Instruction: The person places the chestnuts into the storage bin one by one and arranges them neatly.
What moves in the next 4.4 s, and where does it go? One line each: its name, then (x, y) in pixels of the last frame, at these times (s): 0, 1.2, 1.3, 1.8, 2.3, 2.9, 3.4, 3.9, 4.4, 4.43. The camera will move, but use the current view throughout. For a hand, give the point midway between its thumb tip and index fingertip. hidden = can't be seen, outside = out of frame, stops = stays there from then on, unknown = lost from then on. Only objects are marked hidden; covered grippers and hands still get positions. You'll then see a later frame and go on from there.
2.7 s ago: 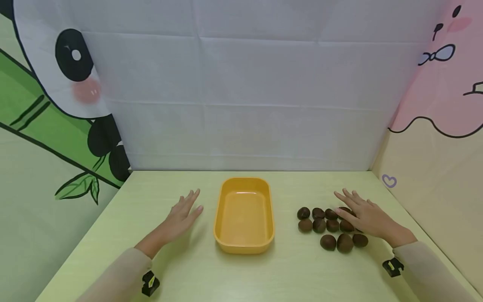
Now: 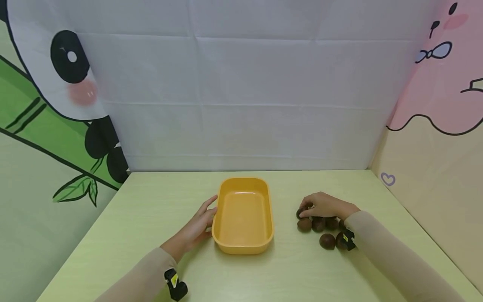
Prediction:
brown chestnut: (301, 213) (249, 186) (245, 185) (231, 190) (230, 193) stops
right hand: (292, 213) (239, 187) (236, 186) (223, 191) (221, 195) (223, 188) (229, 184) (254, 192) (284, 214) (285, 215)

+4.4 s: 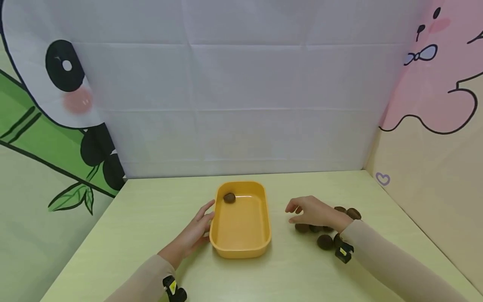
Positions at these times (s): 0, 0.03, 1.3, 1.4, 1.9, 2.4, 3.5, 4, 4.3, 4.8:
brown chestnut: (302, 227) (302, 227) (295, 217) (293, 214) (266, 196) (235, 194) (229, 206) stops
right hand: (281, 216) (282, 217) (284, 220) (282, 217) (255, 200) (225, 196) (220, 208) (220, 206) (219, 205) (226, 197)

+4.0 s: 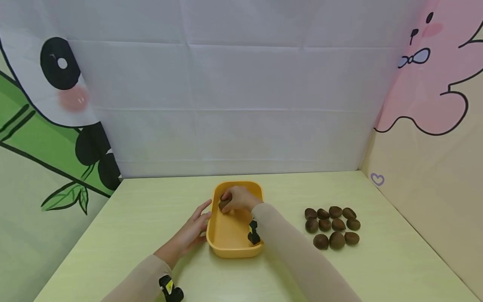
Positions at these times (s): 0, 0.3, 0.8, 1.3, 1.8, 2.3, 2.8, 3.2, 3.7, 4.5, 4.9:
brown chestnut: (310, 213) (310, 213) (310, 213) (310, 213) (310, 213) (310, 213) (310, 214) (308, 212) (297, 201) (253, 194) (235, 200)
right hand: (217, 205) (216, 204) (223, 196) (244, 199) (281, 205) (301, 211) (301, 213) (299, 210) (288, 202) (245, 195) (227, 201)

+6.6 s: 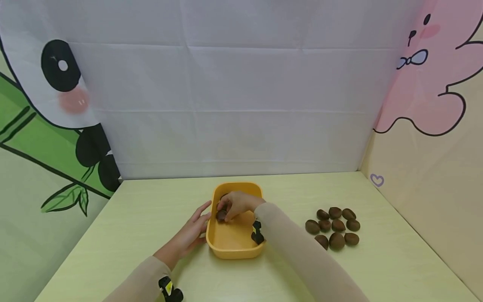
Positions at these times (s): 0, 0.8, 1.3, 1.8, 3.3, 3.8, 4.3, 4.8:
brown chestnut: (312, 226) (312, 226) (312, 226) (312, 226) (299, 216) (271, 210) (242, 216) (226, 225)
right hand: (216, 215) (231, 206) (257, 206) (290, 217) (288, 216) (260, 211) (233, 217) (217, 226)

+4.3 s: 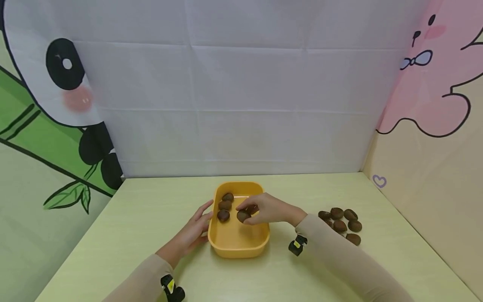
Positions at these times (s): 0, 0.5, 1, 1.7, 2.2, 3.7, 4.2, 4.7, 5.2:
brown chestnut: (244, 216) (228, 224) (222, 228) stops
brown chestnut: (323, 241) (323, 241) (323, 241) (323, 241) hidden (322, 242) (317, 238) (299, 223) (265, 219)
right hand: (235, 217) (219, 225) (216, 227) (220, 222) (241, 211) (311, 243) (306, 239) (288, 225) (255, 221)

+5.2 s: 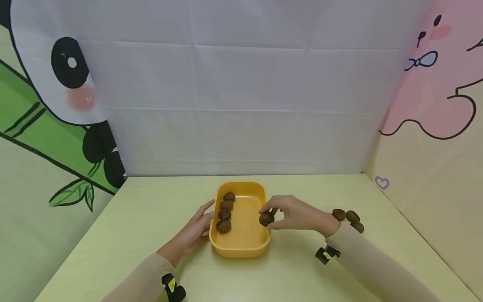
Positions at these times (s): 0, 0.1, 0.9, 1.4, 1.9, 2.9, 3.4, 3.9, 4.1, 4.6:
brown chestnut: (266, 219) (259, 221) (226, 239) stops
brown chestnut: (326, 216) (326, 216) (326, 216) (326, 216) (326, 216) (326, 216) (326, 216) (325, 215) (324, 214) (316, 206)
right hand: (257, 221) (249, 223) (216, 241) (214, 241) (221, 235) (284, 208) (311, 210) (314, 214) (312, 213) (304, 206)

